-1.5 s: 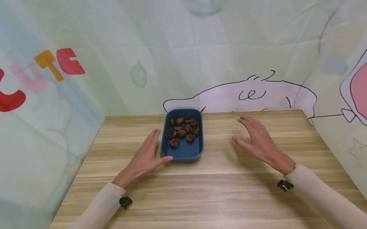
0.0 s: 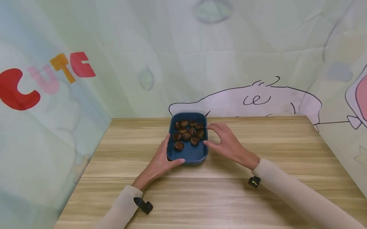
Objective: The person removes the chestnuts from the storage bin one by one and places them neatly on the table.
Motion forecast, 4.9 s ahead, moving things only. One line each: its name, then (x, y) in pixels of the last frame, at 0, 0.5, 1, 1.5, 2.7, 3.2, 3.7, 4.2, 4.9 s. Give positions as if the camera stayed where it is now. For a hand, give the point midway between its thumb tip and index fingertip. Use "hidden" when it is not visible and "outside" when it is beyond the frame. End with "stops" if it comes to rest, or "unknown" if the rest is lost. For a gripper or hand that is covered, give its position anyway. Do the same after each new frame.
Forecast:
brown chestnut: (179, 146) (179, 146) (179, 146) (179, 146) (179, 146) (179, 147) (178, 146) (183, 144) (194, 144)
right hand: (198, 135) (186, 137) (180, 142) (178, 144) (172, 146) (172, 148) (171, 147) (176, 144) (187, 144)

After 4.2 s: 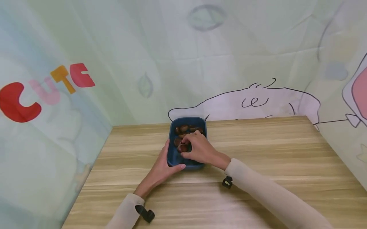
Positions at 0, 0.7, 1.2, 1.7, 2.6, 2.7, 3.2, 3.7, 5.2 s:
brown chestnut: (183, 148) (193, 148) (200, 146) (210, 145) (224, 144) (225, 144) (226, 143) (227, 141) (228, 139)
right hand: (175, 149) (186, 149) (193, 147) (201, 146) (216, 145) (217, 145) (218, 144) (220, 142) (216, 137)

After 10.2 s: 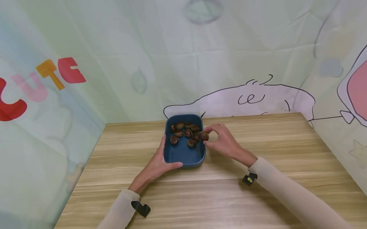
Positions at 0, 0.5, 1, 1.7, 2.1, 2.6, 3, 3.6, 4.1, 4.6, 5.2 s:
brown chestnut: (203, 136) (213, 135) (222, 136) (231, 139) (233, 138) (237, 137) stops
right hand: (197, 137) (206, 137) (216, 137) (224, 139) (227, 138) (230, 138) (230, 138) (230, 137) (228, 136) (222, 137) (213, 135)

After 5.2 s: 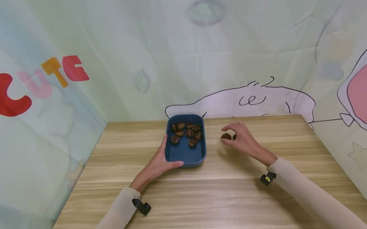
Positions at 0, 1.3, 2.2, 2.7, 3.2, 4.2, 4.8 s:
brown chestnut: (192, 143) (192, 143) (192, 143) (193, 142) (193, 142) (201, 140) (215, 136)
right hand: (214, 135) (192, 137) (185, 142) (184, 142) (184, 144) (191, 141) (205, 139)

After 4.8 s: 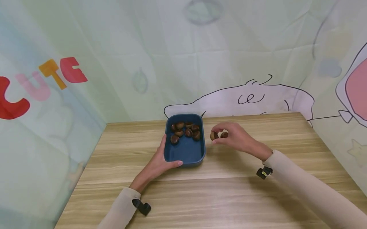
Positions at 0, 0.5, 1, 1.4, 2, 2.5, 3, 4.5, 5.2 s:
brown chestnut: (214, 135) (226, 133) (237, 133) (247, 134) (250, 137) (249, 137) (249, 138) (248, 137) hidden
right hand: (204, 138) (217, 135) (229, 133) (239, 134) (240, 136) (240, 136) (241, 138) (232, 134) (216, 133)

